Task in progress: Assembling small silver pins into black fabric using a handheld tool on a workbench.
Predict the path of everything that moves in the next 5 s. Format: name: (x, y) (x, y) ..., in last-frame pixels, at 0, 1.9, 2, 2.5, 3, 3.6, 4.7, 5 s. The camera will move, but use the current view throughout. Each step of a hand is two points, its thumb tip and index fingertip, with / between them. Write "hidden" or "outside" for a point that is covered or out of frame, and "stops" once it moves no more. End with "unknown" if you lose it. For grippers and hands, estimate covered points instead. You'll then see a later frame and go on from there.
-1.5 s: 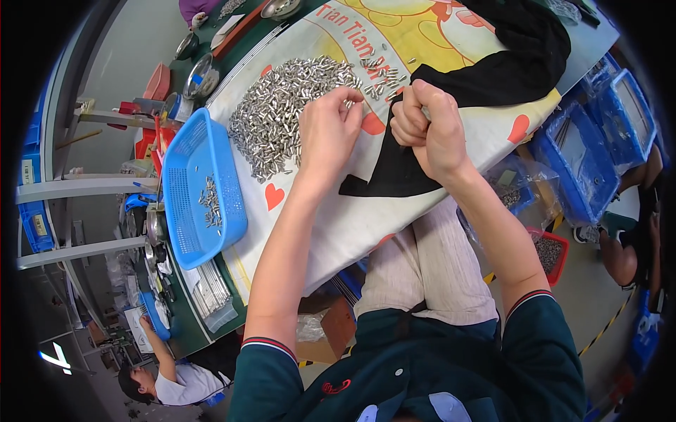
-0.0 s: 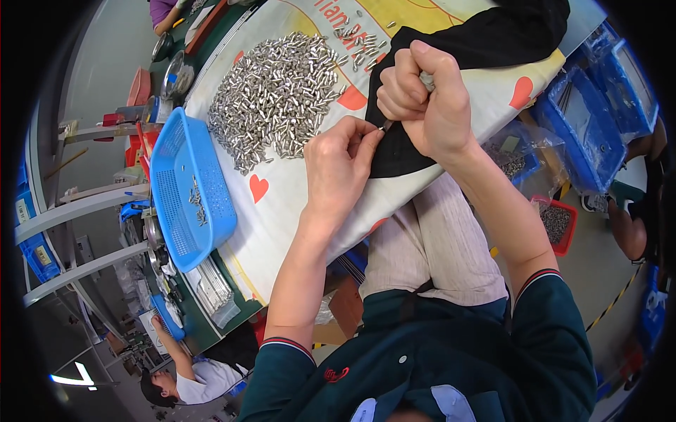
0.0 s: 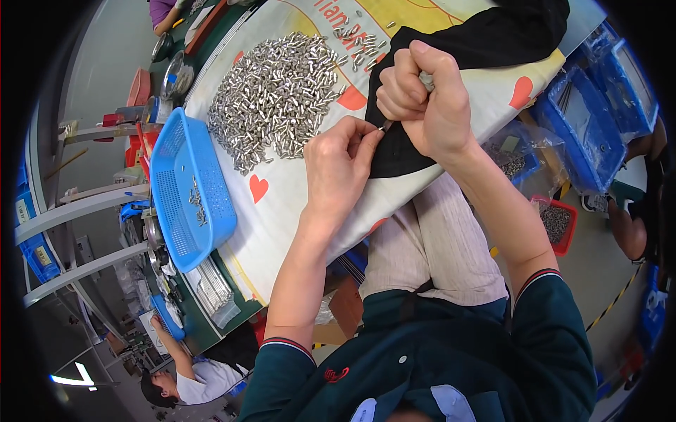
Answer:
small silver pin: (380, 129) (342, 78) (349, 70) hidden hidden hidden hidden hidden
small silver pin: hidden hidden hidden hidden (384, 129) (382, 130) (358, 114) (355, 112)
left hand: (373, 135)/(365, 136) (337, 79)/(350, 98) (348, 77)/(345, 74) (355, 91)/(347, 93) (374, 137)/(369, 138) (371, 136)/(368, 137) (342, 115)/(350, 113) (343, 114)/(358, 98)

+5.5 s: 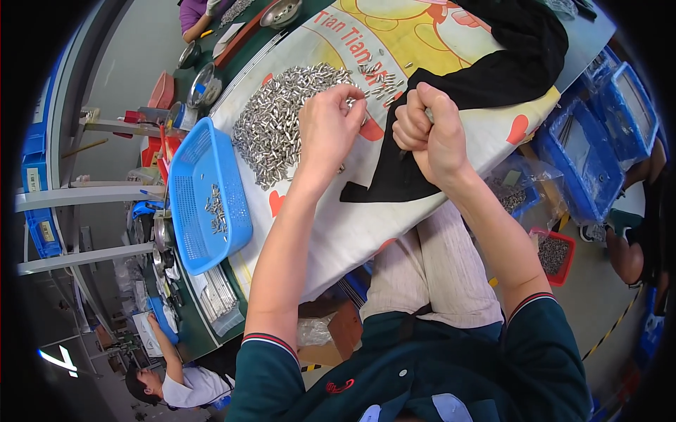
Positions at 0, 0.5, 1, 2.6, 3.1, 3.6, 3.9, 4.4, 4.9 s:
handheld metal blade tool: (416, 134) (415, 135) hidden hidden (409, 141) (410, 140) (419, 142) (418, 142) (401, 142)
left hand: (359, 105)/(355, 101) (361, 87)/(358, 86) (382, 174)/(386, 167) (383, 171)/(379, 168) (384, 171)/(379, 174) stops

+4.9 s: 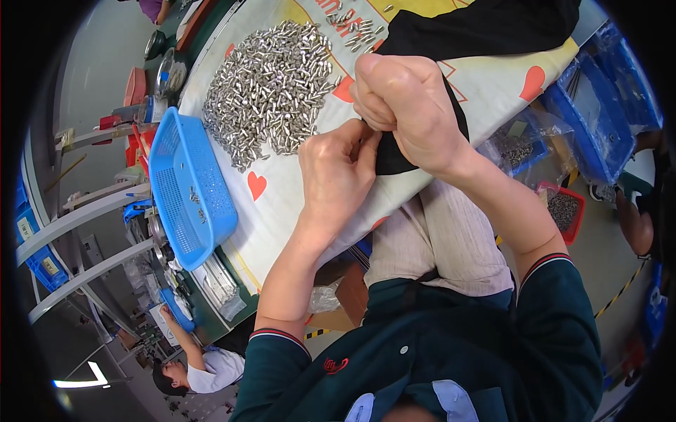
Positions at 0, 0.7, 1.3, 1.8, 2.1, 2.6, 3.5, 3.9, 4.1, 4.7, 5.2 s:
handheld metal blade tool: (382, 105) (401, 90) (402, 88) (403, 86) (406, 86) (406, 86) (405, 86) (405, 88) (404, 87) (404, 89) (402, 95)
small silver pin: (376, 131) (380, 125) (377, 120) (351, 114) (354, 110) (362, 114) (336, 81) hidden hidden hidden hidden
left hand: (369, 138)/(365, 142) (369, 133)/(365, 127) (372, 129)/(365, 136) (343, 115)/(347, 118) (342, 115)/(357, 111) (348, 115)/(374, 113) (306, 77)/(327, 56) (352, 45)/(348, 41) (353, 48)/(349, 44) (371, 135)/(360, 134) (370, 133)/(362, 132)
right hand: (363, 64)/(387, 111) (377, 31)/(403, 80) (394, 26)/(417, 77) (397, 24)/(417, 74) (402, 25)/(419, 74) unknown

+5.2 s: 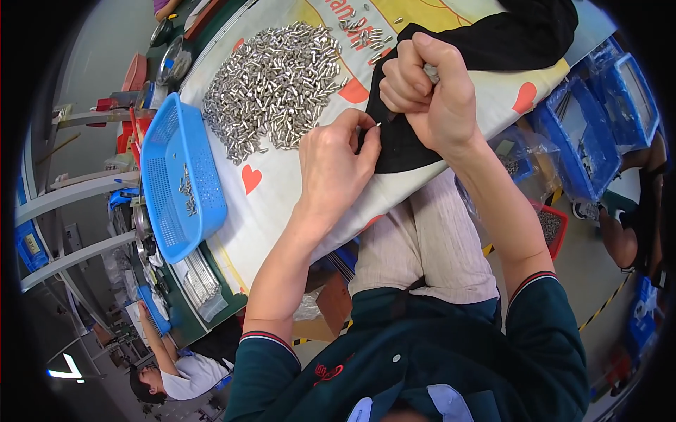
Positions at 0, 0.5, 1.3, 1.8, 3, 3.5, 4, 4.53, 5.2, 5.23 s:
small silver pin: (378, 124) (380, 126) (380, 126) (380, 126) (371, 116) (346, 110) hidden hidden hidden hidden
left hand: (371, 134)/(363, 133) (368, 133)/(364, 134) (370, 133)/(366, 133) (370, 131)/(365, 133) (366, 122)/(360, 123) (333, 108)/(342, 107) (352, 48)/(349, 43) (349, 44)/(340, 39) (365, 137)/(358, 137) (367, 137)/(359, 137)

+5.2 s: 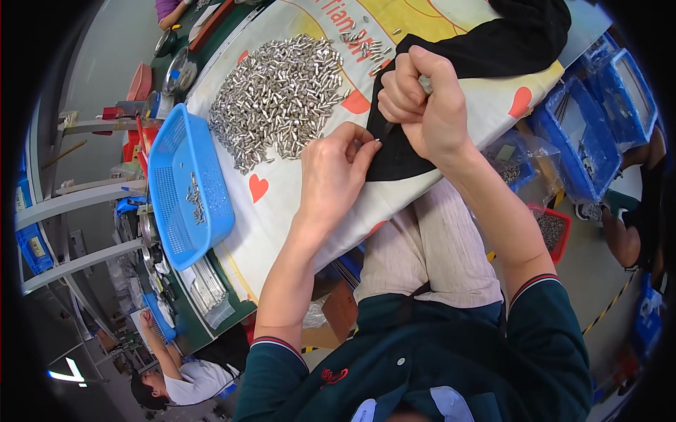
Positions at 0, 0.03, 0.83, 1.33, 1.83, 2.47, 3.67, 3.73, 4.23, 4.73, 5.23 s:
handheld metal blade tool: (407, 107) (407, 107) (401, 110) (396, 113) (390, 112) (394, 106) (395, 108) (393, 109) (396, 109) (402, 111) (396, 113)
small silver pin: (377, 140) (378, 141) (378, 140) (378, 140) (376, 142) (348, 117) hidden hidden hidden hidden hidden
left hand: (368, 147)/(360, 147) (369, 147)/(362, 147) (369, 146)/(363, 149) (369, 147)/(363, 152) (372, 147)/(365, 147) (338, 120)/(347, 112) (364, 57)/(363, 54) (362, 58)/(359, 56) (366, 147)/(361, 143) (368, 147)/(361, 148) (367, 147)/(362, 148)
right hand: (406, 50)/(418, 97) (410, 51)/(420, 99) (403, 52)/(415, 101) (392, 56)/(406, 105) (380, 63)/(398, 112) (389, 55)/(406, 99) (391, 54)/(406, 99) (389, 53)/(404, 98) (392, 53)/(409, 97) (408, 52)/(417, 100) (394, 55)/(409, 105)

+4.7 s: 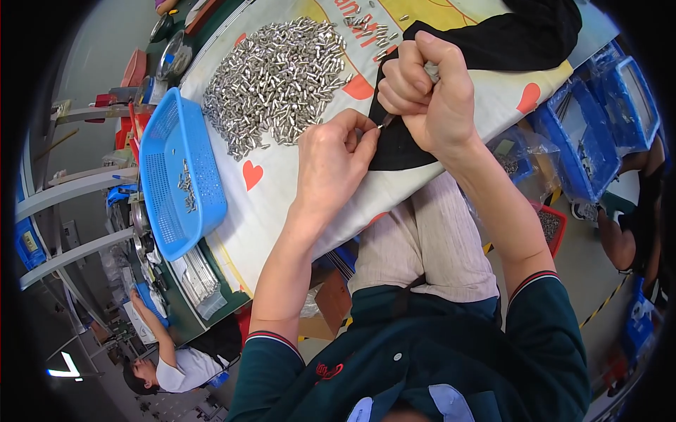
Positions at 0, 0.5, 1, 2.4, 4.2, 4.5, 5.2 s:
handheld metal blade tool: (410, 97) (404, 99) (397, 98) (404, 94) hidden hidden (381, 106)
small silver pin: (379, 127) (379, 127) (379, 127) (340, 68) hidden hidden hidden
left hand: (369, 134)/(362, 135) (368, 134)/(363, 135) (368, 134)/(361, 136) (328, 60)/(339, 77) (367, 135)/(360, 134) stops
right hand: (420, 36)/(426, 87) (405, 38)/(417, 91) (387, 40)/(405, 89) (405, 38)/(420, 84) unknown

